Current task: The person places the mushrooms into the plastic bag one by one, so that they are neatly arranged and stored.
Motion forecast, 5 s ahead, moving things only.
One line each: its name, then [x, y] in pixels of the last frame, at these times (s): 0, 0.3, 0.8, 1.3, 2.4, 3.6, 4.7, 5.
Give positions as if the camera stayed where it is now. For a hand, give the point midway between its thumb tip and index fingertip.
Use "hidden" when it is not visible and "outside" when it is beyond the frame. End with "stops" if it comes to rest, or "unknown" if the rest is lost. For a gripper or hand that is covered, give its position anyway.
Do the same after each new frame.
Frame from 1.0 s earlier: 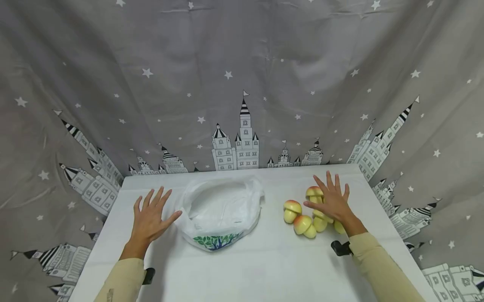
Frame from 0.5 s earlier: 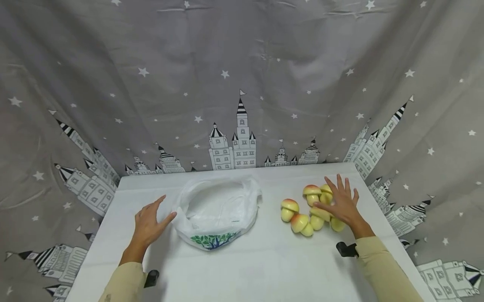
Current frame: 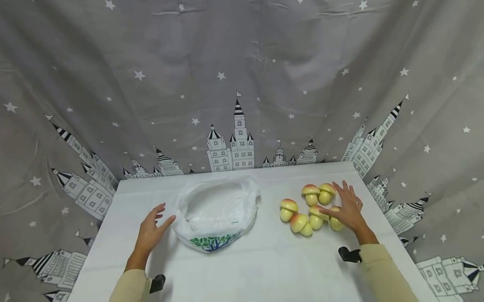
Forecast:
yellow toy mushroom: [337, 220] [337, 220] [337, 220] [338, 216] [338, 215] [339, 210] [319, 198] [308, 196]
right hand: [317, 195] [322, 199] [325, 204] [327, 207] [331, 208] [333, 205] [313, 192] [301, 190]

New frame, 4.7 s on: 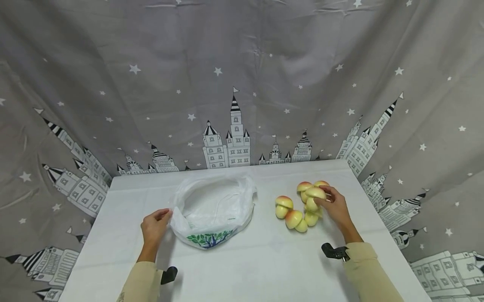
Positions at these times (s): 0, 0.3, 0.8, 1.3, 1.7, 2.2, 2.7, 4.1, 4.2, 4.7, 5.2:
yellow toy mushroom: [315, 198] [304, 195] [286, 190] [270, 191] [258, 194] [244, 196] [231, 198] [210, 205] [207, 206] [199, 212] [193, 217]
right hand: [308, 191] [296, 189] [279, 184] [262, 187] [251, 188] [237, 191] [224, 193] [201, 201] [199, 202] [191, 208] [185, 213]

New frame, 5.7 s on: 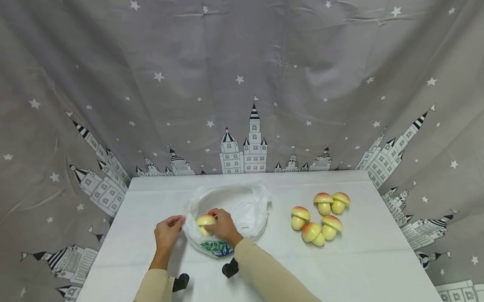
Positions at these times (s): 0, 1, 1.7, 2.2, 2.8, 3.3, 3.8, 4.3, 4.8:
right hand: [198, 220] [218, 209] [244, 207] [267, 203] [284, 205] [289, 207] stops

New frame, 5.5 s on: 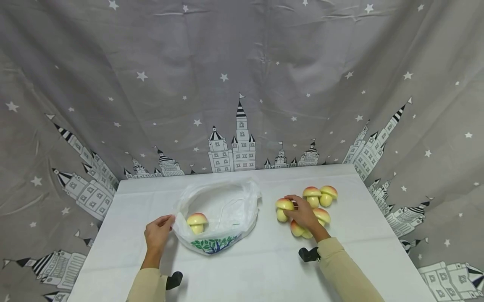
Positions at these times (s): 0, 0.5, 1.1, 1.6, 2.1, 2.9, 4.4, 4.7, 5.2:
yellow toy mushroom: [284, 209] [279, 208] [273, 206] [267, 204] [259, 204] [243, 200] [221, 214] [220, 217] [217, 221]
right hand: [275, 204] [270, 201] [264, 200] [259, 199] [251, 198] [234, 195] [213, 210] [210, 214] [208, 217]

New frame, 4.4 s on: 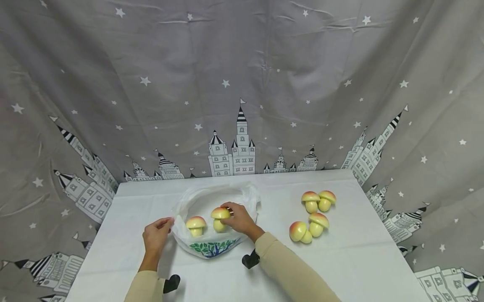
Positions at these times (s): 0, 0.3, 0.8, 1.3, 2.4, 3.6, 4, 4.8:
right hand: [212, 214] [209, 218] [207, 221] [207, 220] [236, 205] [282, 199] [295, 201] [306, 211]

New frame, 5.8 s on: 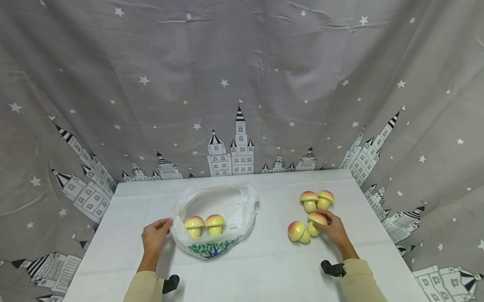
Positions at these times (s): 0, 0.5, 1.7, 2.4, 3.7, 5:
yellow toy mushroom: [316, 223] [317, 223] [313, 217] [307, 210] [278, 205] [246, 204]
right hand: [306, 216] [309, 216] [306, 211] [301, 204] [269, 199] [240, 200]

